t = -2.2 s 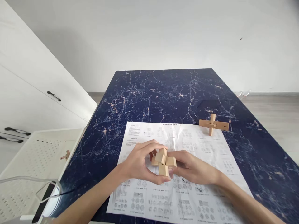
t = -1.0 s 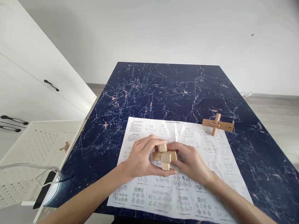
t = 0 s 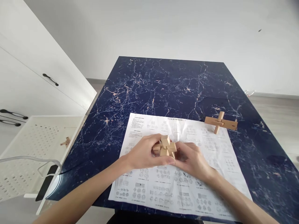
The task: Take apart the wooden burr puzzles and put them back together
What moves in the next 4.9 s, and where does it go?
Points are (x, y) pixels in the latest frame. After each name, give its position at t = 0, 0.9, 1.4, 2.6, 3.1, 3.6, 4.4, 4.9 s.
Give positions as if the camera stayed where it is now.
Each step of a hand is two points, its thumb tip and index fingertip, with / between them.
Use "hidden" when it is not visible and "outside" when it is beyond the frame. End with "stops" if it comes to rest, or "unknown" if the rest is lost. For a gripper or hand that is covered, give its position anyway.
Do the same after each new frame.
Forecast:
light wooden notched block: (162, 148) (163, 156) (167, 150) (146, 125) stops
light wooden notched block: (172, 147) (174, 157) (184, 149) (171, 146) (169, 147) (168, 144) (165, 144) (162, 144)
light wooden notched block with logo: (165, 148) (170, 155) (179, 147) (176, 149) (177, 150) (176, 146) (172, 147) (169, 148)
left hand: (176, 161)/(169, 150) (179, 182)/(174, 160) (177, 173)/(169, 153) (167, 141)/(162, 151) (171, 141)/(166, 153) (171, 138)/(162, 151) (171, 143)/(162, 152) (173, 143)/(162, 152)
right hand: (165, 158)/(175, 157) (167, 168)/(163, 146) (172, 154)/(178, 135) (168, 159)/(171, 136) (168, 161)/(172, 138) (168, 157)/(172, 134) (167, 155)/(167, 134) (166, 151)/(166, 134)

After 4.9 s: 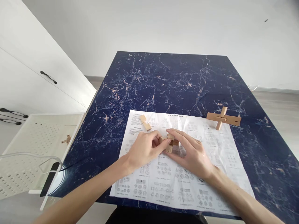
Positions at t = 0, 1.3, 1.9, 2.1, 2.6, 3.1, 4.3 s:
light wooden notched block: (162, 141) (172, 136) (152, 122) (157, 124) (157, 124) (156, 125) (151, 134)
light wooden notched block with logo: (170, 145) (180, 137) (172, 137) (171, 137) (173, 132) (161, 126) (155, 132)
left hand: (174, 140)/(162, 149) (168, 134)/(161, 142) (157, 125)/(147, 127) (160, 130)/(151, 128) (162, 135)/(159, 116) (163, 139)/(163, 117) (160, 135)/(164, 122)
right hand: (167, 148)/(166, 131) (171, 145)/(181, 124) (166, 144)/(170, 128) (165, 145)/(169, 128) (168, 138)/(172, 125) (169, 144)/(164, 128) (173, 139)/(169, 132)

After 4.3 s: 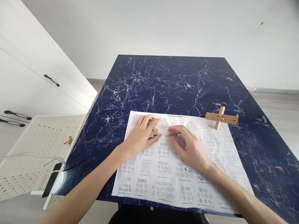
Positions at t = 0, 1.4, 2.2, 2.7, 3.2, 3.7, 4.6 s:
light wooden notched block: (151, 133) (136, 121) stops
light wooden notched block with logo: (156, 132) (141, 119) stops
brown wooden slat marked 1: (222, 118) (222, 118) (226, 119) (223, 117) (203, 122) (180, 128) (160, 172)
brown wooden slat marked 2: (220, 117) (220, 117) (224, 113) (222, 110) (204, 119) (184, 128) (156, 162)
brown wooden slat marked 3: hidden hidden hidden hidden hidden (180, 135) (167, 160)
left hand: (161, 134)/(163, 122) (134, 156)/(128, 143) (135, 157)/(133, 148) (136, 157)/(135, 148) (137, 159)/(136, 149) (138, 159)/(136, 148) (164, 198)/(153, 147)
right hand: (173, 138)/(169, 131) (171, 142)/(166, 140) (200, 121)/(212, 117) (201, 118)/(214, 115) unknown

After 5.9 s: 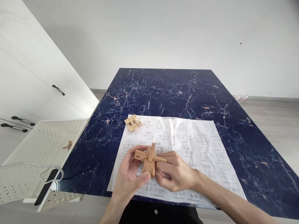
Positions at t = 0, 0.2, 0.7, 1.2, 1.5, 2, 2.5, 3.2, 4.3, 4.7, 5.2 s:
brown wooden slat marked 1: (149, 166) (149, 166) (150, 167) (150, 168) (151, 168) (149, 168) (138, 156) (153, 151) (144, 168) (124, 140) (126, 133)
brown wooden slat marked 2: (147, 156) (146, 157) (148, 159) (148, 160) (149, 161) (147, 161) (142, 163) (149, 151) (148, 156) (144, 153) (144, 153)
brown wooden slat marked 3: (152, 152) (151, 152) (153, 155) (154, 156) (155, 158) (153, 158) (147, 154) (160, 150) (156, 155) (156, 152) (157, 153)
left hand: (150, 172)/(145, 148) (150, 173)/(145, 148) (150, 173)/(146, 149) (150, 173)/(150, 151) (149, 174)/(152, 152) (147, 173)/(151, 153) (120, 155)/(141, 152) (137, 165)/(134, 143) (146, 176)/(137, 142) (133, 145)/(116, 122) (135, 138)/(123, 119)
right hand: (158, 170)/(171, 179) (157, 169)/(170, 179) (160, 172)/(172, 181) (160, 174)/(172, 187) (160, 173)/(171, 188) (158, 177)/(167, 189) (156, 167)/(161, 167) (159, 153)/(156, 151) (158, 156)/(155, 155) (158, 153)/(156, 153) (158, 154)/(156, 152)

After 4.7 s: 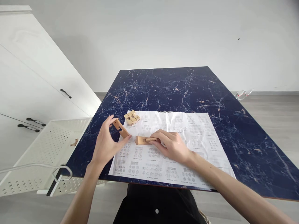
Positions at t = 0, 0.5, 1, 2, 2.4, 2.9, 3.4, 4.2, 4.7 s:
brown wooden slat marked 1: (121, 129) (125, 125) stops
brown wooden slat marked 2: (140, 141) (140, 141) (142, 139) (140, 144) (139, 146) (138, 146) (137, 147) (133, 150) (117, 136)
brown wooden slat marked 3: (150, 140) (151, 140) (150, 139) (147, 141) (147, 143) (147, 143) (146, 143) (150, 138) (153, 132)
left hand: (130, 136)/(115, 115) (133, 131)/(122, 114) (144, 151)/(140, 126) (145, 151)/(141, 130) (143, 152)/(141, 132) (142, 152)/(140, 132) (141, 153)/(139, 132) (136, 156)/(136, 134) (124, 143)/(115, 126)
right hand: (152, 140)/(150, 140) (152, 141)/(150, 140) (151, 140)/(149, 140) (149, 139)/(150, 143) (149, 140)/(150, 144) (150, 138)/(151, 143) (149, 139)/(150, 144) (155, 132)/(156, 138) (156, 129)/(160, 136)

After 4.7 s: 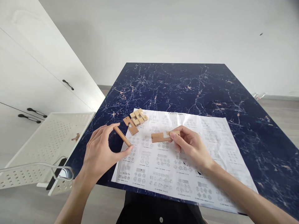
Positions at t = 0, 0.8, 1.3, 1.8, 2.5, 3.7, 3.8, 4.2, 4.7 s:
brown wooden slat marked 2: (122, 136) (124, 131) (127, 131) stops
brown wooden slat marked 3: (164, 136) (164, 138) (162, 140) (156, 150) (123, 139) (123, 138) (126, 142) stops
left hand: (130, 145)/(120, 125) (130, 139)/(118, 122) (132, 140)/(125, 122) (146, 152)/(146, 155) (115, 132)/(113, 137) (125, 129)/(120, 125) (131, 130)/(125, 120) (143, 125)/(137, 106) (147, 122)/(142, 106)
right hand: (170, 133)/(172, 141) (168, 134)/(170, 143) (166, 137)/(168, 144) (161, 148)/(159, 149) (162, 149)/(160, 150) stops

